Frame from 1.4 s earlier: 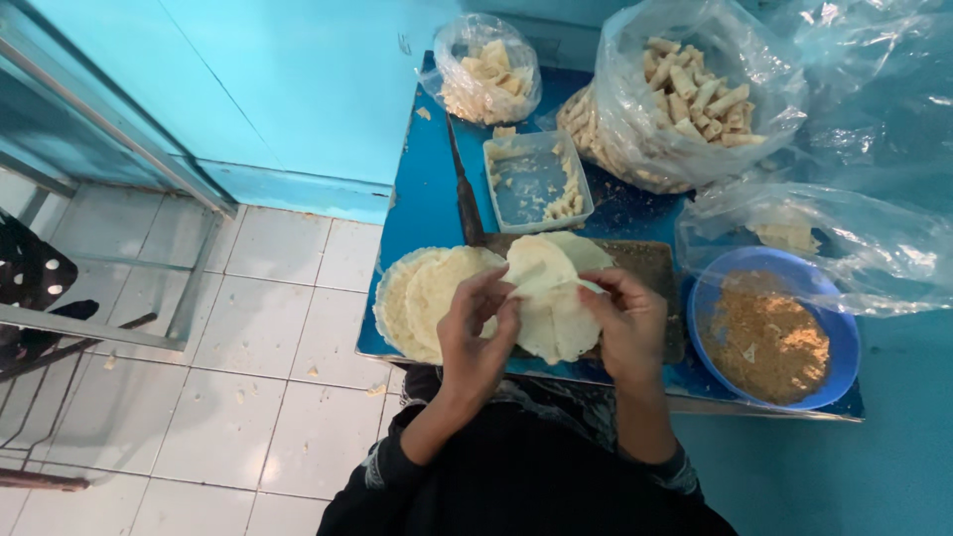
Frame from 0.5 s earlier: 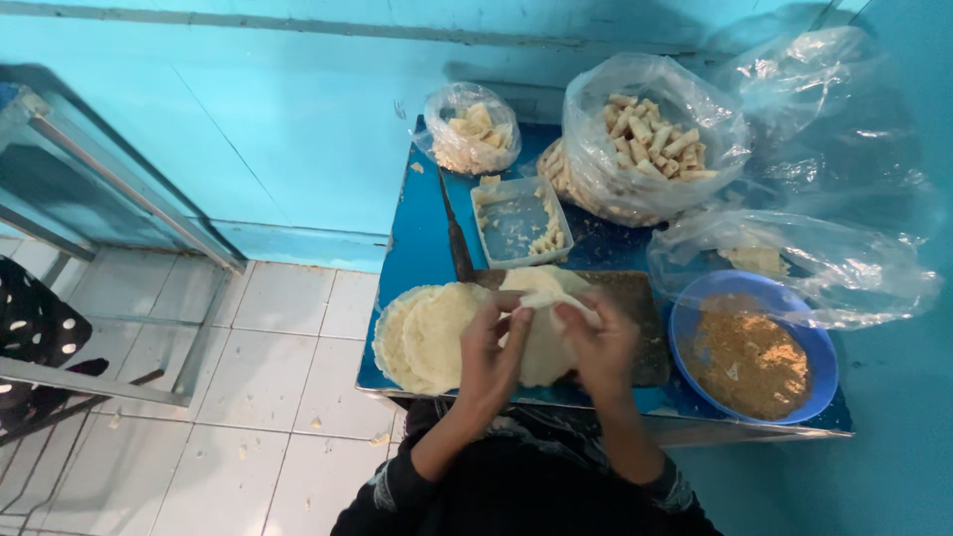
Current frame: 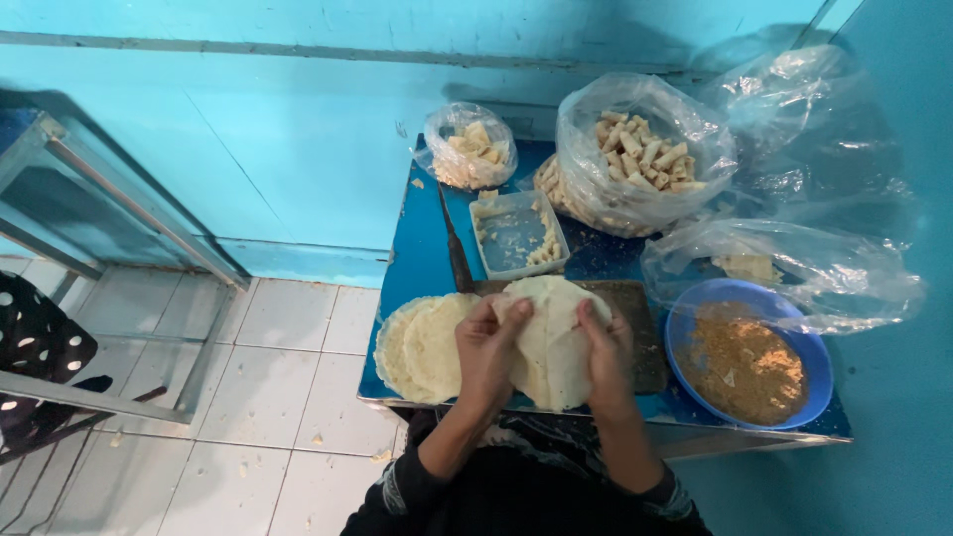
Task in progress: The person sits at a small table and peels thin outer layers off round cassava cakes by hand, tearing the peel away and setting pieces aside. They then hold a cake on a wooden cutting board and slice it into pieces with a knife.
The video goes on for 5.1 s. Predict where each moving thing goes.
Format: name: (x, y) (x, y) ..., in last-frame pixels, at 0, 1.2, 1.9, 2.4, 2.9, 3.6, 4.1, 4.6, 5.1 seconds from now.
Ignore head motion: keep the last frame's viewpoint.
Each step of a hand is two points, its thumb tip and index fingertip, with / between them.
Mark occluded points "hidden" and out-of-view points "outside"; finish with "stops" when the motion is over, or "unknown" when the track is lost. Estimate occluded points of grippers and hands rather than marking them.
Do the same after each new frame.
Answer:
thin round pale wrapper: (566, 342) (590, 333) (538, 321) (546, 327) hidden hidden hidden hidden hidden
thin round pale wrapper: (527, 337) (512, 326) (425, 317) (470, 302) (547, 323) (511, 296) stops
thin round pale wrapper: hidden hidden hidden hidden hidden (454, 342) (479, 322) (503, 334) (504, 332)
left hand: (528, 306)/(529, 298) (479, 300)/(489, 297) (395, 306)/(403, 307) (472, 298)/(477, 291) (534, 309)/(521, 303) (456, 308)/(441, 286) (382, 328)/(379, 315) (506, 342)/(505, 328) (478, 329)/(488, 348)
right hand: (582, 300)/(570, 297) (622, 296)/(595, 291) (563, 354)/(546, 335) (604, 354)/(592, 325) (578, 318)/(590, 277) (536, 339)/(525, 310) (522, 310)/(520, 316) (526, 335)/(518, 321) (508, 372)/(503, 361)

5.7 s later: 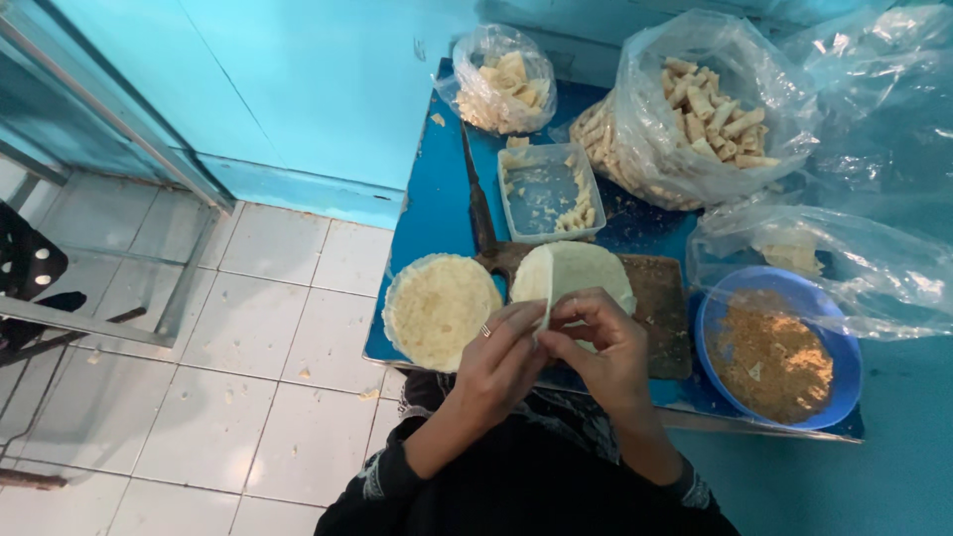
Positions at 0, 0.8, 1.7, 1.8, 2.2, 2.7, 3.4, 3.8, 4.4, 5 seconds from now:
thin round pale wrapper: (548, 298) (528, 312) (542, 322) (539, 323) (530, 316) (537, 310) (542, 321) (549, 322) (559, 323) (556, 309)
thin round pale wrapper: hidden hidden hidden hidden hidden hidden hidden hidden (539, 327) (529, 303)
left hand: (545, 342)/(537, 332) (516, 333)/(521, 325) (518, 337)/(528, 326) (518, 336)/(527, 330) (520, 337)/(524, 323) (531, 350)/(535, 340) (530, 344)/(534, 341) (548, 342)/(538, 334) (520, 322)/(510, 281) (539, 306)/(520, 269)
right hand: (548, 335)/(558, 314) (524, 366)/(532, 358) (543, 341)/(553, 325) (544, 339)/(557, 326) (543, 358)/(553, 340) (549, 341)/(555, 325) (569, 335)/(568, 326) (568, 332)/(569, 325) (575, 314)/(589, 307) (584, 305)/(586, 277)

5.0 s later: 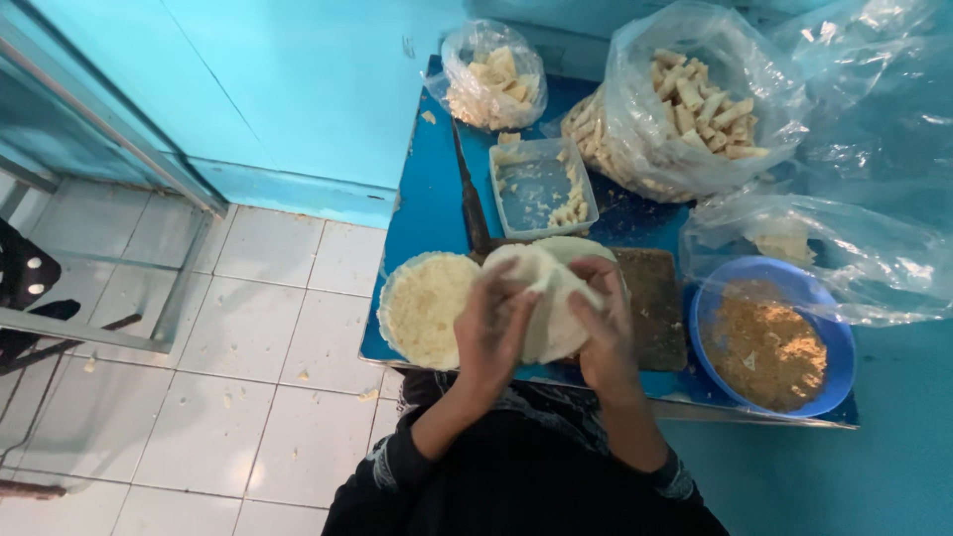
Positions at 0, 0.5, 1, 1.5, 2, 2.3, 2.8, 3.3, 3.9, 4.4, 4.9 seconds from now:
thin round pale wrapper: (551, 302) (546, 316) (562, 294) (566, 310) (684, 297) (624, 338) (612, 331) (641, 375) (593, 308) (572, 291) (564, 293)
thin round pale wrapper: (524, 298) (526, 304) (540, 309) (532, 310) (453, 301) (555, 323) (541, 356) (474, 321) (485, 337) (460, 306) (450, 311)
left hand: (534, 300)/(514, 264) (556, 304)/(544, 277) (535, 295)/(534, 287) (534, 288)/(533, 273) (435, 255)/(434, 250) (567, 350)/(550, 290) (575, 341)/(566, 320) (486, 271)/(472, 276) (578, 291)/(571, 268) (531, 327)/(535, 316) (422, 290)/(419, 271)
right hand: (578, 298)/(581, 270) (565, 292)/(559, 296) (564, 294)/(573, 266) (579, 278)/(581, 272) (720, 275)/(701, 266) (652, 292)/(624, 289) (640, 295)/(610, 283) (641, 371)/(632, 357) (606, 276)/(600, 270) (599, 319)/(581, 313) (504, 351)/(504, 339)

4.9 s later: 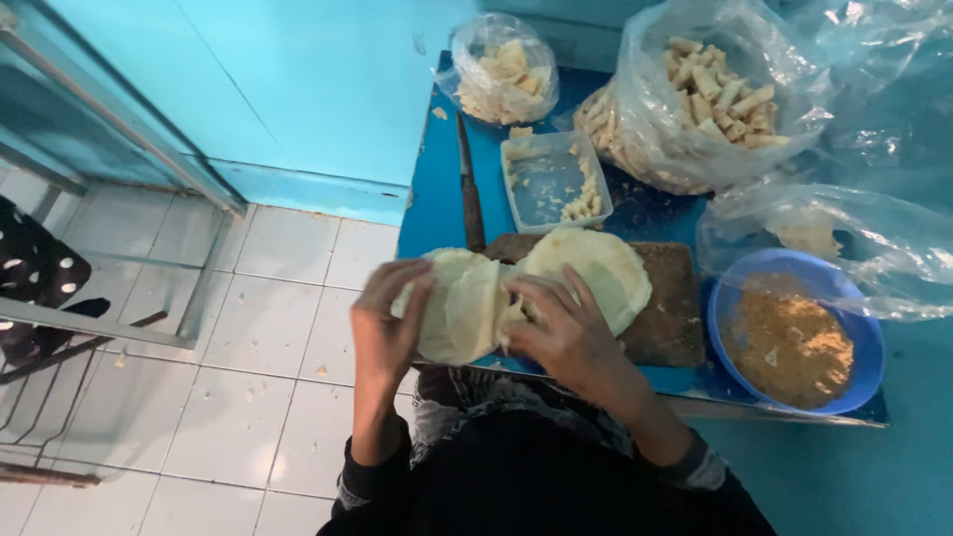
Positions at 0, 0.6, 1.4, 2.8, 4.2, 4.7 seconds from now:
thin round pale wrapper: (462, 305) (483, 298) (581, 291) (592, 293) (595, 278) (595, 278)
left hand: (433, 284)/(430, 265) (478, 301)/(475, 269) (574, 277)/(569, 271) (573, 261)/(574, 241) (372, 306)/(369, 297) (376, 328)/(425, 300)
right hand: (516, 345)/(516, 333) (617, 244)/(597, 253) (611, 288)/(615, 259) (626, 265)/(656, 243) (477, 340)/(448, 307) (472, 353)/(453, 339)

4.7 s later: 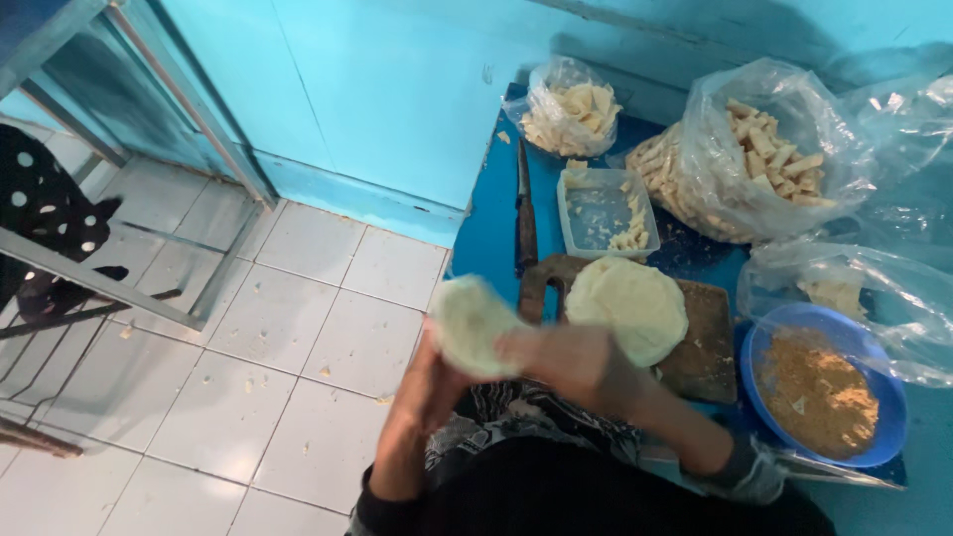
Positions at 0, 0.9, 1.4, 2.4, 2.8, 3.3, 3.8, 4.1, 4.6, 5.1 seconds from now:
stack of round yellowish wrappers: (476, 326) (583, 323) (582, 323) (577, 315) (576, 324) (565, 314) (592, 311) (544, 307) (505, 299) (461, 307)
thin round pale wrapper: hidden hidden hidden hidden (593, 317) (599, 322) (605, 311) (602, 331) (623, 323) (630, 317)
left hand: (423, 326)/(469, 308) (599, 371)/(551, 288) (567, 332)/(564, 337) (574, 356)/(531, 302) (528, 320)/(538, 308) (521, 315)/(539, 305) (573, 329)/(586, 308) (505, 320)/(522, 301) (449, 310)/(460, 285) (413, 309)/(424, 288)
right hand: (523, 360)/(507, 343) (586, 345)/(586, 341) (588, 329)/(581, 329) (562, 339)/(586, 323) (600, 330)/(615, 300) (623, 305)/(611, 295) (590, 323)/(598, 303) (633, 307)/(625, 298) (676, 309)/(693, 299) (656, 292)/(658, 282)

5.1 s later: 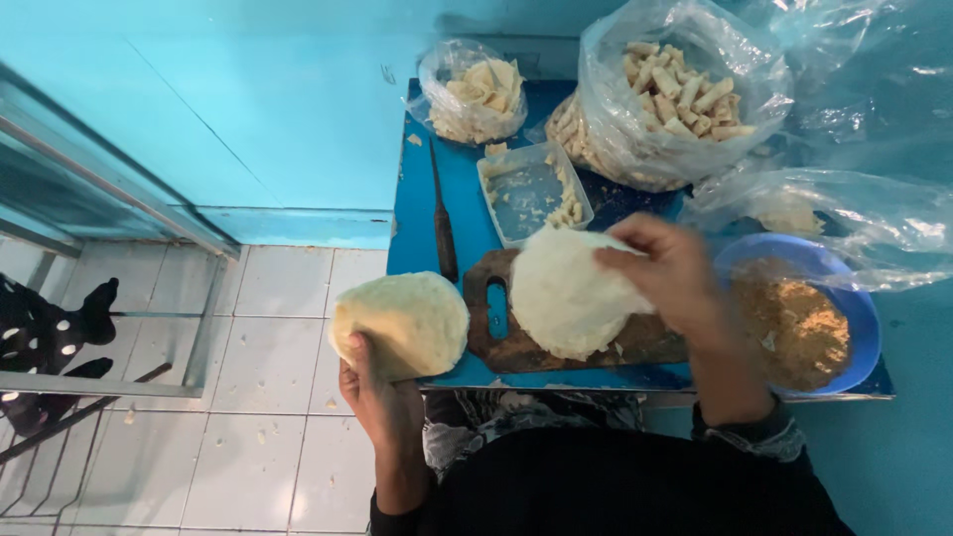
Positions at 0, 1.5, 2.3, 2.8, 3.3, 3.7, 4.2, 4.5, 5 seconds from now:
stack of round yellowish wrappers: (401, 326) (500, 309) (520, 314) (509, 317) (507, 321) (517, 335) (536, 317) (528, 313) (500, 330)
left hand: (353, 341)/(364, 314) (505, 342)/(490, 317) (532, 363)/(516, 339) (514, 351)/(509, 341) (518, 363)/(512, 347) (503, 357)/(495, 350) (496, 355)/(491, 350) (541, 382)/(521, 349) (487, 358)/(484, 337)
right hand: (597, 257)/(597, 246) (531, 344)/(523, 333) (537, 352)/(526, 343) (529, 358)/(524, 355) (525, 363)/(528, 353) (553, 350)/(534, 333) (549, 333)/(546, 305) (536, 329)/(580, 260) (511, 359)/(514, 342)

